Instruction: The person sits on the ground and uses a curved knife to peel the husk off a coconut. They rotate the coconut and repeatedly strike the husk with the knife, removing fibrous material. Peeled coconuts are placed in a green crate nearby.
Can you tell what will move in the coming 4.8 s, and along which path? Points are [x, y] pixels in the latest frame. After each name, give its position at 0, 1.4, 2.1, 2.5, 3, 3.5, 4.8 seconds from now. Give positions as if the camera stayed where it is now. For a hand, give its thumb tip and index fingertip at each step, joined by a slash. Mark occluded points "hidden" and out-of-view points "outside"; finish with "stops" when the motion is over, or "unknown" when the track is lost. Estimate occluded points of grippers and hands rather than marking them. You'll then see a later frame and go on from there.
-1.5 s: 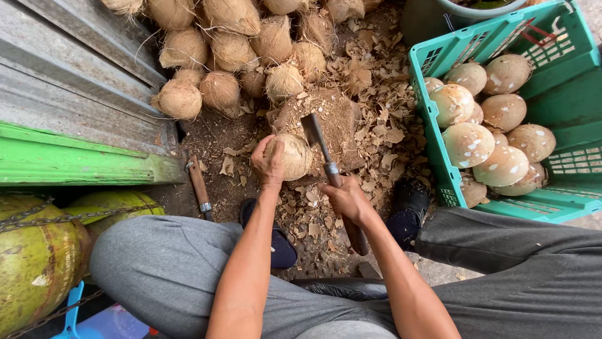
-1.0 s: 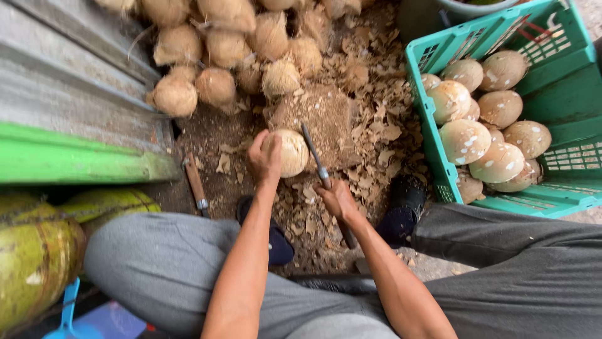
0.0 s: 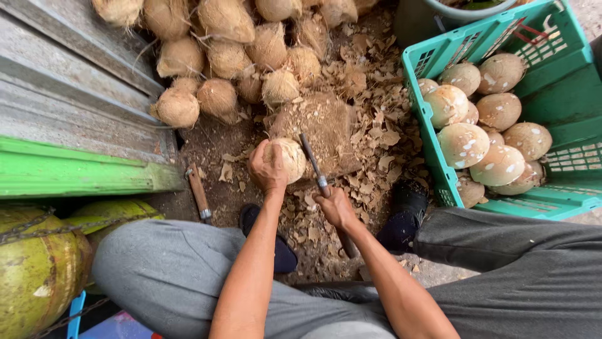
broad curved knife with dark wooden handle: [325, 188] [325, 186] [325, 184] [336, 180] [326, 185] stops
left hand: [277, 143]/[269, 141] [277, 139]/[276, 152] [277, 139]/[275, 152] [272, 138]/[272, 146] [287, 144]/[274, 141] [277, 137]/[277, 144] [267, 146]/[270, 148]
right hand: [313, 195]/[320, 201] [323, 189]/[329, 198] [319, 185]/[326, 200] [322, 182]/[334, 196] [312, 189]/[322, 200] [311, 185]/[323, 200] [315, 194]/[328, 202]

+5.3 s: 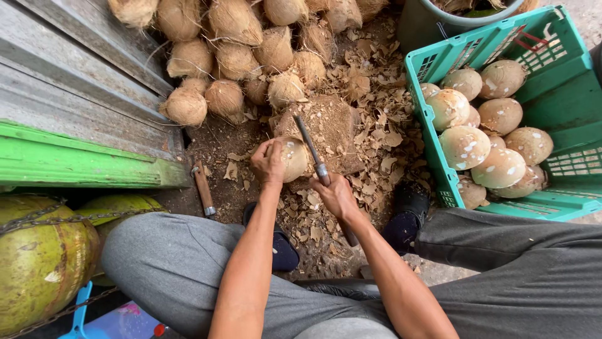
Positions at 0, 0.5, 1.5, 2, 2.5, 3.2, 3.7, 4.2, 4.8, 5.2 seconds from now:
broad curved knife with dark wooden handle: [324, 176] [328, 185] [320, 184] [328, 174] [332, 176] [337, 178] [331, 187] [336, 182] [333, 185] [340, 183]
left hand: [274, 142]/[275, 145] [282, 144]/[281, 144] [267, 143]/[272, 147] [270, 136]/[267, 142] [271, 140]/[278, 150] [279, 136]/[282, 149] [277, 140]/[280, 154] [279, 136]/[281, 151] [283, 142]/[265, 154] [290, 137]/[276, 145]
right hand: [309, 181]/[317, 195] [317, 186]/[325, 199] [314, 187]/[320, 200] [320, 181]/[323, 191] [320, 174]/[334, 188] [324, 182]/[329, 189] [322, 179]/[330, 193] [321, 185]/[328, 197] [323, 188]/[331, 193] [326, 187]/[332, 190]

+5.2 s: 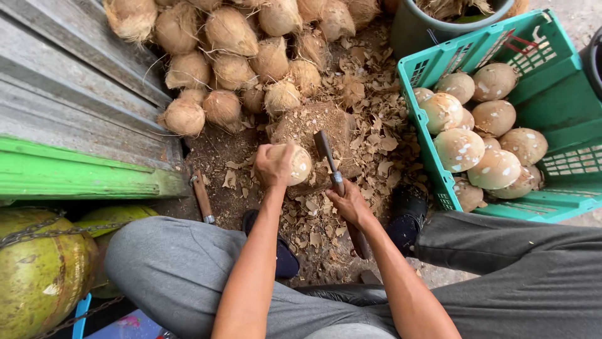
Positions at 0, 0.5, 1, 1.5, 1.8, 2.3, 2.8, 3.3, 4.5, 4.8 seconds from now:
broad curved knife with dark wooden handle: [339, 185] [328, 180] [328, 180] [324, 186] [332, 174] [332, 171] [322, 181] [324, 180] [326, 180] [327, 187]
left hand: [287, 140]/[274, 148] [275, 136]/[280, 141] [280, 135]/[283, 144] [274, 136]/[265, 139] [275, 140]/[278, 144] [274, 139]/[277, 147] [279, 137]/[276, 145] [272, 139]/[273, 147] [273, 142]/[278, 149] [274, 144]/[275, 149]
right hand: [325, 189]/[331, 191] [317, 185]/[330, 198] [314, 182]/[329, 196] [313, 188]/[319, 202] [318, 179]/[326, 194] [316, 177]/[320, 189] [315, 184]/[316, 197] [312, 190]/[320, 202] [312, 189]/[321, 202] [317, 195]/[328, 201]

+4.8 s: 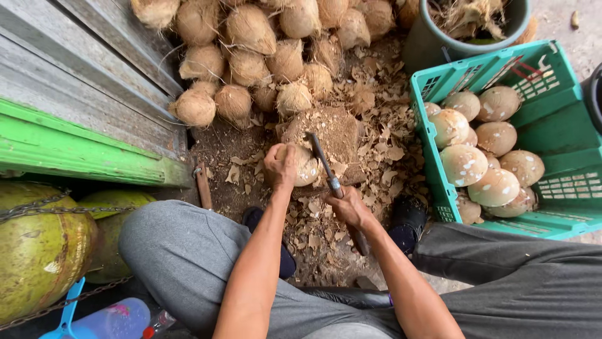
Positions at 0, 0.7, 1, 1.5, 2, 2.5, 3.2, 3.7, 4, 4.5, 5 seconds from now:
broad curved knife with dark wooden handle: [337, 189] [334, 190] [339, 180] [339, 177] [338, 189] [334, 180] [339, 184] [354, 184] [342, 186] [361, 173] [341, 185]
left hand: [288, 143]/[288, 147] [292, 144]/[291, 145] [290, 141]/[287, 141] [288, 139]/[289, 141] [285, 144]/[290, 145] [291, 149]/[288, 148] [282, 145]/[282, 153] [299, 150]/[280, 144] [286, 141]/[276, 142] [290, 140]/[293, 146] [290, 140]/[294, 148]
right hand: [326, 196]/[337, 203] [323, 194]/[332, 206] [328, 179]/[334, 192] [326, 178]/[336, 195] [325, 194]/[340, 205] [322, 183]/[331, 198] [329, 186]/[333, 199] [344, 186]/[348, 191] [332, 193]/[339, 200] [347, 176]/[352, 191] [330, 183]/[336, 200]

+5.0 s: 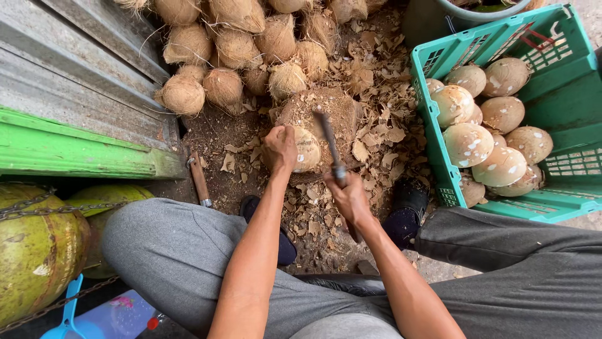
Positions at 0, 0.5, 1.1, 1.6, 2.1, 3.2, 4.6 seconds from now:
broad curved knife with dark wooden handle: [340, 176] [335, 178] [349, 169] [335, 175] [337, 189] [337, 170] [332, 173]

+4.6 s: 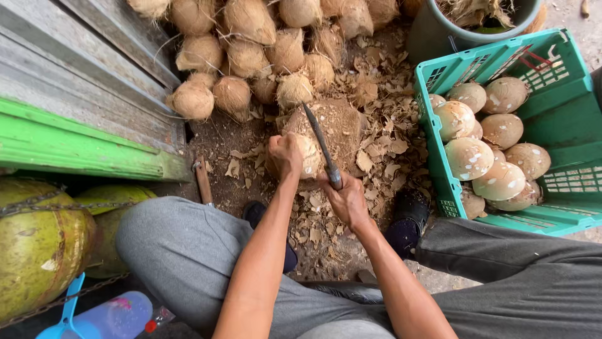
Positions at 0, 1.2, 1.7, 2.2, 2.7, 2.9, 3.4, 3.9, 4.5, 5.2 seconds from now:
broad curved knife with dark wooden handle: [335, 179] [336, 182] [336, 186] [339, 178] [338, 180] [332, 185] [344, 180] [346, 172] [337, 184] [351, 167]
left hand: [291, 135]/[289, 145] [289, 140]/[282, 150] [293, 145]/[280, 149] [294, 145]/[280, 149] [290, 142]/[283, 154] [290, 144]/[281, 152] [296, 141]/[286, 143] [290, 137]/[281, 143] [297, 144]/[278, 145] [313, 146]/[291, 136]
right hand: [324, 180]/[332, 195] [325, 189]/[326, 196] [329, 186]/[329, 198] [326, 180]/[336, 195] [327, 182]/[337, 196] [323, 192]/[331, 201] [330, 178]/[337, 191] [330, 176]/[337, 190] [326, 190]/[335, 196] [337, 171]/[344, 178]

